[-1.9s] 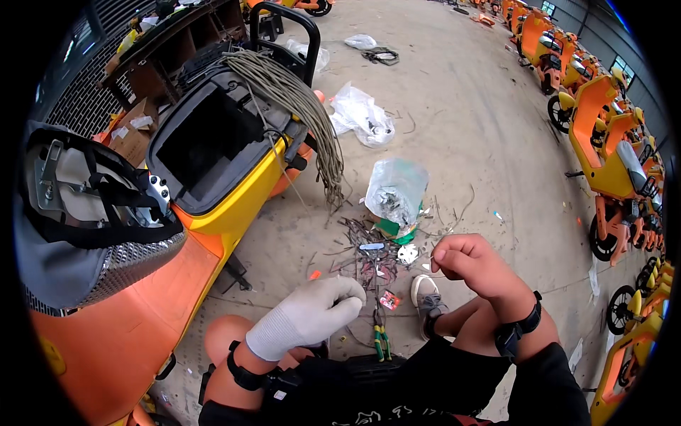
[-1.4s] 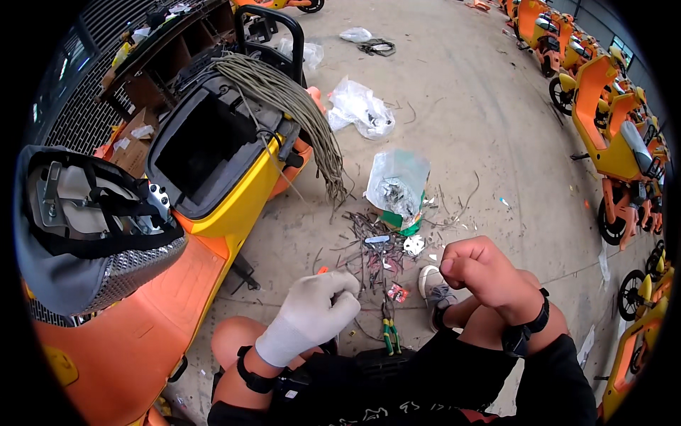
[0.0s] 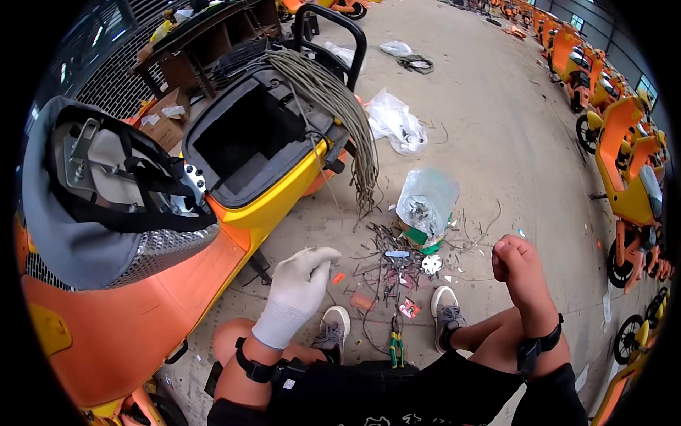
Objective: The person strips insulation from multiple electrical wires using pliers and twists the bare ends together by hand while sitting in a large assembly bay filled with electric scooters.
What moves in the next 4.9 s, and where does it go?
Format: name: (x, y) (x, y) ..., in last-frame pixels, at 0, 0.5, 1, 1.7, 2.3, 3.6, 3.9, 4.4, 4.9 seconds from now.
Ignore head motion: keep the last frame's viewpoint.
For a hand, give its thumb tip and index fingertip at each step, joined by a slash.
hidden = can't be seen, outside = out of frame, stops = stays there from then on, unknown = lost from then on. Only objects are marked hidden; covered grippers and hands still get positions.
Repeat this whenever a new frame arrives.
green and yellow pliers: (396, 342) (396, 342) (396, 342) (396, 342) (396, 342) (506, 306) (476, 295) (360, 271) (413, 287)
thin red wire: hidden hidden hidden hidden hidden hidden hidden (249, 184) (329, 167)
left hand: (322, 264)/(329, 249) (319, 218)/(328, 197) (376, 221)/(364, 188) (409, 266)/(416, 281) (368, 260)/(381, 266) (389, 228)/(399, 237) (354, 210)/(369, 216) (242, 218)/(265, 209) (308, 227)/(329, 208)
right hand: (497, 246)/(498, 263) (443, 239)/(442, 255) (451, 227)/(443, 243) (425, 234)/(405, 236) (388, 319)/(405, 324) (524, 338)/(491, 329) (506, 293)/(503, 335) (367, 264)/(362, 276) (412, 301)/(407, 294)

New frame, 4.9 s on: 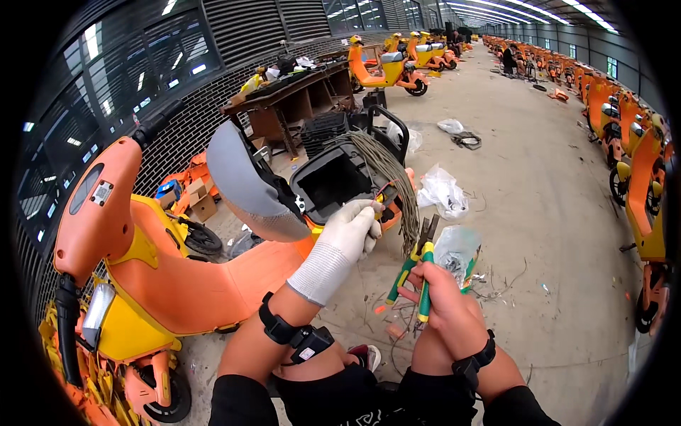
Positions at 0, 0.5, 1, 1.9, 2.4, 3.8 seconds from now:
green and yellow pliers: (417, 263) (424, 279) (430, 248) (410, 244) (418, 246) (423, 253)
thin red wire: (381, 193) (413, 226) (419, 216) (415, 219) (413, 221) (415, 230)
left hand: (370, 212)/(379, 211) (402, 230)/(405, 238) (412, 219)/(414, 225) (397, 217)/(398, 226) (398, 222)/(397, 230) (402, 235)/(405, 249)
right hand: (415, 270)/(415, 269) (422, 300)/(414, 299) (425, 268)/(423, 268) (405, 273)/(406, 268) (416, 274)/(419, 277) (420, 275)/(424, 278)

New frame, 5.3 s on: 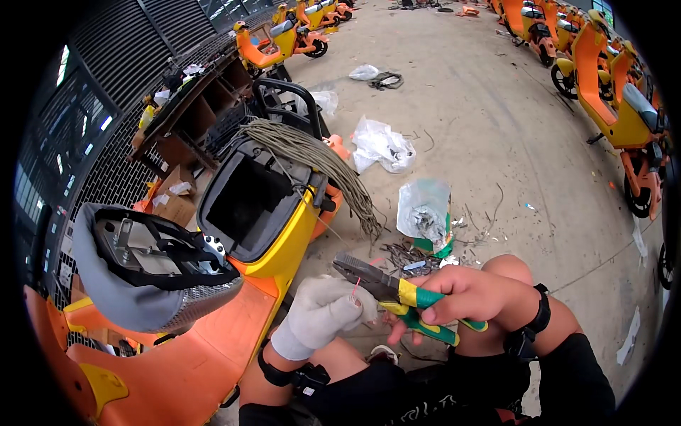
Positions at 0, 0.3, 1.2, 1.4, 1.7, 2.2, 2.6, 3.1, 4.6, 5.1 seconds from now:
green and yellow pliers: (404, 297) (404, 289) (417, 267) (423, 260) (439, 244) (470, 229) (481, 238) (484, 240) hidden (428, 329)
thin red wire: (358, 283) (360, 273) (369, 253) (372, 246) (377, 238) (385, 233) (398, 235) (438, 202) hidden hidden
left hand: (359, 300)/(362, 322) (363, 285)/(370, 306) (353, 280)/(365, 300) (345, 282)/(361, 302) (335, 291)/(348, 309) (311, 302)/(320, 322) (309, 316)/(319, 334) (336, 304)/(345, 313) (353, 262)/(357, 262) (338, 232)/(345, 241)
right hand: (423, 321)/(404, 331) (421, 322)/(401, 325) (429, 298)/(416, 304) (434, 285)/(417, 290) (445, 267)/(425, 271) (466, 250)/(444, 251) (477, 257)/(453, 255) (477, 277)/(461, 271) (428, 328)/(436, 325) (389, 332)/(397, 307)

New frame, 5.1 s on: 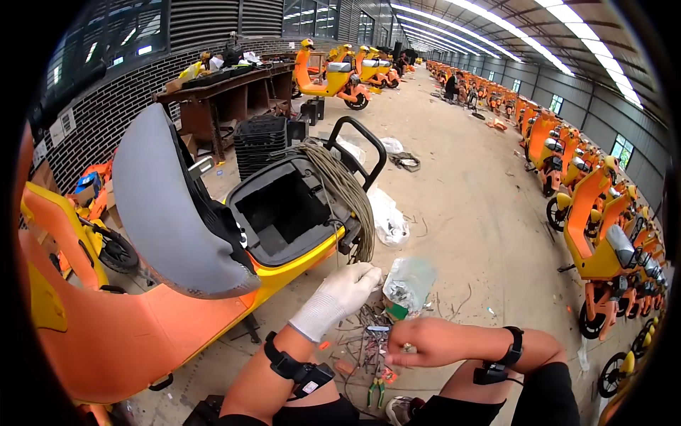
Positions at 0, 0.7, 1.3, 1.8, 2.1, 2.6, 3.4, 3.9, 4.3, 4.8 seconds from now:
thin red wire: hidden (385, 289) (381, 325) (383, 317) (383, 303) (380, 310) (386, 312) (383, 312) (386, 313) (435, 308)
left hand: (379, 272)/(374, 282) (352, 263)/(347, 278) (336, 277)/(315, 299) (328, 272)/(312, 292) (333, 270)/(314, 290) (339, 269)/(317, 289) (342, 278)/(324, 295) (326, 273)/(314, 289) (321, 267)/(312, 286) (335, 259)/(322, 259)
right hand: (392, 364)/(401, 346) (417, 308)/(412, 325) (424, 354)/(434, 358) (427, 344)/(443, 345) (428, 327)/(423, 336) (425, 325)/(421, 322) (434, 335)/(437, 330) (445, 336)/(446, 334) (444, 337)/(446, 335) (444, 302)/(440, 310)

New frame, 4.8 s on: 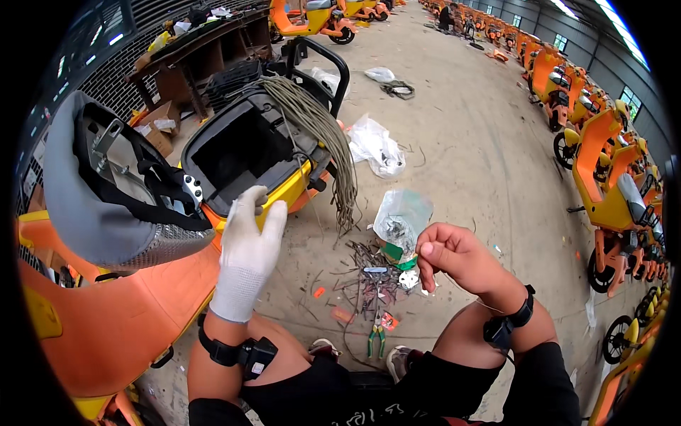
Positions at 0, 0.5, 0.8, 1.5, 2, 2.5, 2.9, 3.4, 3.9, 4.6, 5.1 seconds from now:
thin red wire: (413, 256) (372, 275) (371, 275) (371, 275) (376, 277) (378, 290) (379, 300) (391, 291) (400, 317) (402, 300) (415, 289)
left hand: (281, 201)/(272, 202) (369, 250)/(386, 261) (371, 286)/(380, 302) (293, 277)/(294, 284) (254, 274)/(257, 279) (250, 274)/(253, 280) (256, 276)/(258, 281) (264, 274)/(265, 280) (297, 299)/(299, 306) (297, 303)/(303, 313) (298, 303)/(297, 308)
right hand: (424, 247)/(420, 257) (385, 283)/(383, 270) (394, 297)/(375, 258) (441, 280)/(467, 283) (465, 274)/(480, 290) (472, 289)/(465, 306) (492, 307)/(474, 322) (516, 288)/(494, 309) (556, 278)/(539, 325) (542, 243)/(527, 282) (533, 240)/(517, 274)

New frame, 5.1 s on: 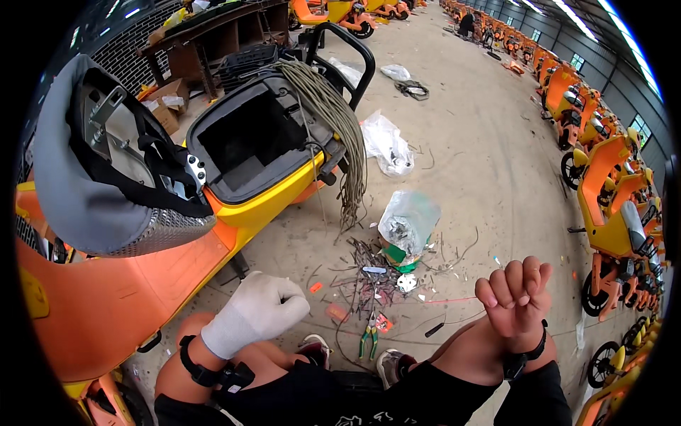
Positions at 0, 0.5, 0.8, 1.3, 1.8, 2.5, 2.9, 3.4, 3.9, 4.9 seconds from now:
thin red wire: (426, 301) (427, 294) (432, 292) (421, 290) (419, 292) (416, 298) (422, 309) (428, 314) (458, 314) (437, 294)
left hand: (298, 304)/(295, 309) (301, 307)/(299, 312) (302, 312)/(301, 318) (313, 312)/(326, 312) (316, 316)/(332, 316) (318, 305)/(343, 323) (335, 345)/(345, 347) (342, 348)/(339, 350) (346, 363)/(348, 363) (317, 318)/(322, 316)
right hand: (547, 261)/(529, 294) (552, 244)/(537, 273) (555, 238)/(546, 259) (565, 230)/(559, 245) (563, 225)/(558, 239) (562, 222)/(556, 236) (560, 223)/(552, 237) (563, 234)/(553, 256) (570, 241)/(558, 265) (557, 231)/(549, 251)

